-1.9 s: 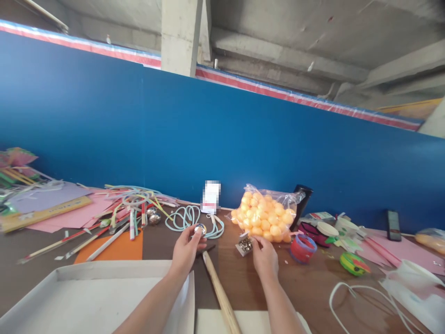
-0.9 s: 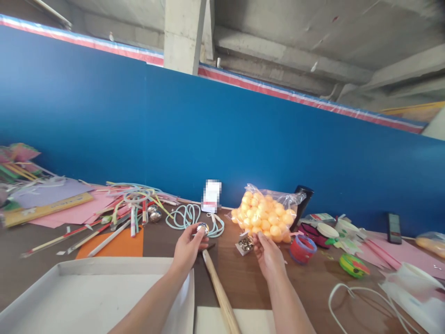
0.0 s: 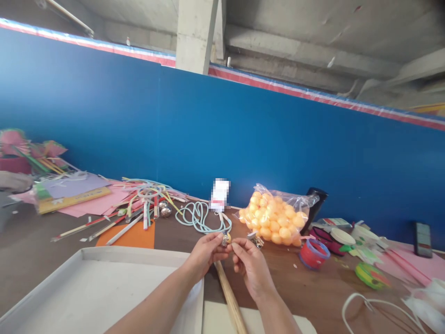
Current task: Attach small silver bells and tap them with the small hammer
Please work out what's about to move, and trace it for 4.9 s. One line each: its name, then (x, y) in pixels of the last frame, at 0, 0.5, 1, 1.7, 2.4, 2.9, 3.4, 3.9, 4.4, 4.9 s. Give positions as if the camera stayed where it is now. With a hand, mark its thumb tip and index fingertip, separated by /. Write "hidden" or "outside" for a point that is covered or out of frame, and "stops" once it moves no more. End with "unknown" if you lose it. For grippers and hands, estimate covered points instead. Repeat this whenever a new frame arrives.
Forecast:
small hammer with wooden handle: (227, 290) (227, 290) (227, 290) (227, 290) (227, 290) (227, 290) (227, 290) (223, 276) (240, 254) (237, 253)
small shiny silver and yellow bell: (226, 239) (227, 241) (228, 241) (229, 241) (228, 242) (228, 242) (226, 240) (218, 230) (211, 226) (212, 227)
left hand: (224, 235)/(228, 238) (225, 235)/(230, 241) (226, 237)/(230, 242) (226, 237)/(231, 243) (226, 238)/(231, 245) (226, 238)/(230, 245) (223, 234)/(227, 238) (214, 227)/(217, 230) (209, 225)/(209, 227) (211, 225)/(209, 227)
right hand: (235, 244)/(233, 242) (235, 244)/(233, 243) (236, 244)/(234, 245) (236, 245)/(234, 247) (235, 245)/(234, 247) (235, 246)/(234, 248) (239, 243)/(237, 248) (231, 288)/(228, 282) (237, 255)/(240, 245) (235, 255)/(237, 240)

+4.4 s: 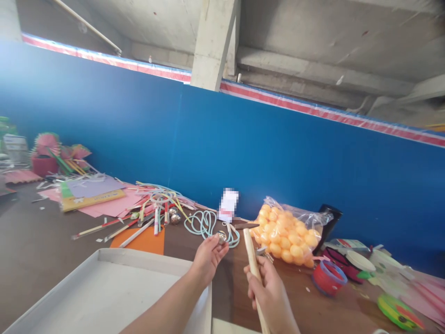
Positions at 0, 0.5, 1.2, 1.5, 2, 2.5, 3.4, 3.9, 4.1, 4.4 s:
small hammer with wooden handle: (254, 269) (251, 268) (249, 266) (243, 268) (244, 268) (242, 268) (242, 268) (246, 267) stops

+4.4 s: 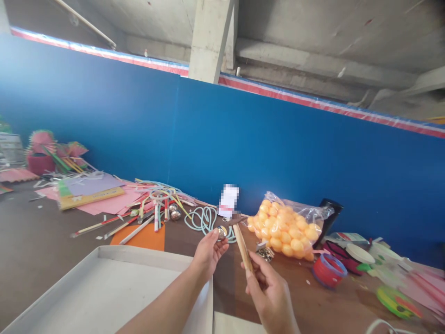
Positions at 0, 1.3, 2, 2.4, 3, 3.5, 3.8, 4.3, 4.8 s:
small hammer with wooden handle: (248, 262) (248, 261) (246, 262) (247, 263) (243, 282) (245, 303) stops
small shiny silver and yellow bell: (222, 232) (222, 232) (223, 232) (222, 231) (220, 232) (224, 237) (226, 237) (229, 238) (238, 245)
left hand: (219, 230)/(220, 232) (219, 231)/(220, 229) (219, 229)/(220, 232) (218, 229)/(218, 232) (217, 229)/(218, 232) (223, 234)/(223, 235) (224, 234)/(224, 236) (228, 236)/(228, 238) (235, 242)/(238, 243)
right hand: (249, 270)/(248, 252) (250, 270)/(250, 252) (248, 272)/(247, 252) (247, 269)/(247, 253) (244, 275)/(238, 277) (273, 253)/(270, 251) (264, 256)/(263, 255) (270, 248)/(267, 247) (263, 251)/(259, 250)

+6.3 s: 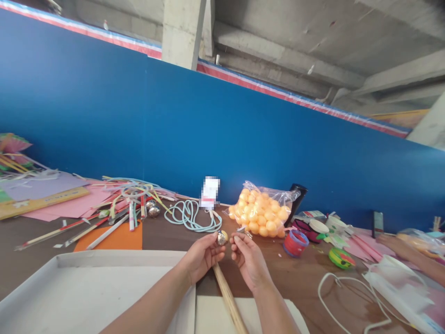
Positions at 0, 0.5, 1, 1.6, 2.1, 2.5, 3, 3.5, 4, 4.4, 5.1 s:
right hand: (236, 237)/(234, 235) (234, 239)/(234, 238) (234, 239)/(233, 239) (233, 240)/(231, 239) (232, 241)/(230, 240) (232, 241)/(230, 241) (232, 243)/(231, 245) stops

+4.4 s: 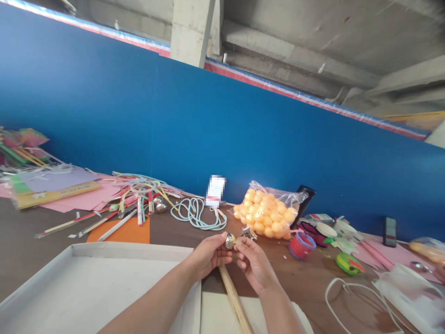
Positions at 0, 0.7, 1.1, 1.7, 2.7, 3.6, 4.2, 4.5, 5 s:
small hammer with wooden handle: (229, 283) (229, 283) (229, 283) (229, 283) (227, 281) (231, 271) (230, 277) stops
small shiny silver and yellow bell: (230, 241) (230, 241) (230, 242) (230, 242) (225, 235) stops
left hand: (226, 232)/(232, 241) (227, 233)/(233, 241) (227, 234)/(232, 241) (228, 235)/(232, 242) (225, 234)/(228, 232) (222, 233)/(227, 233) (229, 235)/(233, 233) stops
right hand: (239, 242)/(239, 246) (238, 241)/(238, 245) (238, 241)/(237, 245) (235, 243)/(236, 247) (222, 279)/(225, 264) (226, 262)/(226, 257) (234, 242)/(230, 234) stops

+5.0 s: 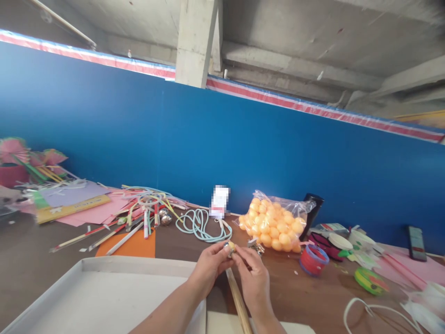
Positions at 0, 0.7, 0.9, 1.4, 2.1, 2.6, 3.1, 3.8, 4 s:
small hammer with wooden handle: (236, 293) (236, 293) (236, 293) (236, 293) (244, 269) (239, 266) stops
small shiny silver and yellow bell: (230, 249) (230, 247) (230, 247) (230, 247) (213, 233) stops
left hand: (230, 247)/(235, 244) (229, 246)/(234, 244) (229, 246)/(234, 242) (228, 244)/(234, 241) (213, 232)/(214, 228) stops
right hand: (237, 255)/(234, 246) (238, 255)/(236, 246) (238, 256)/(234, 250) (241, 254)/(241, 246) (237, 268)/(238, 267) (235, 263)/(233, 248) stops

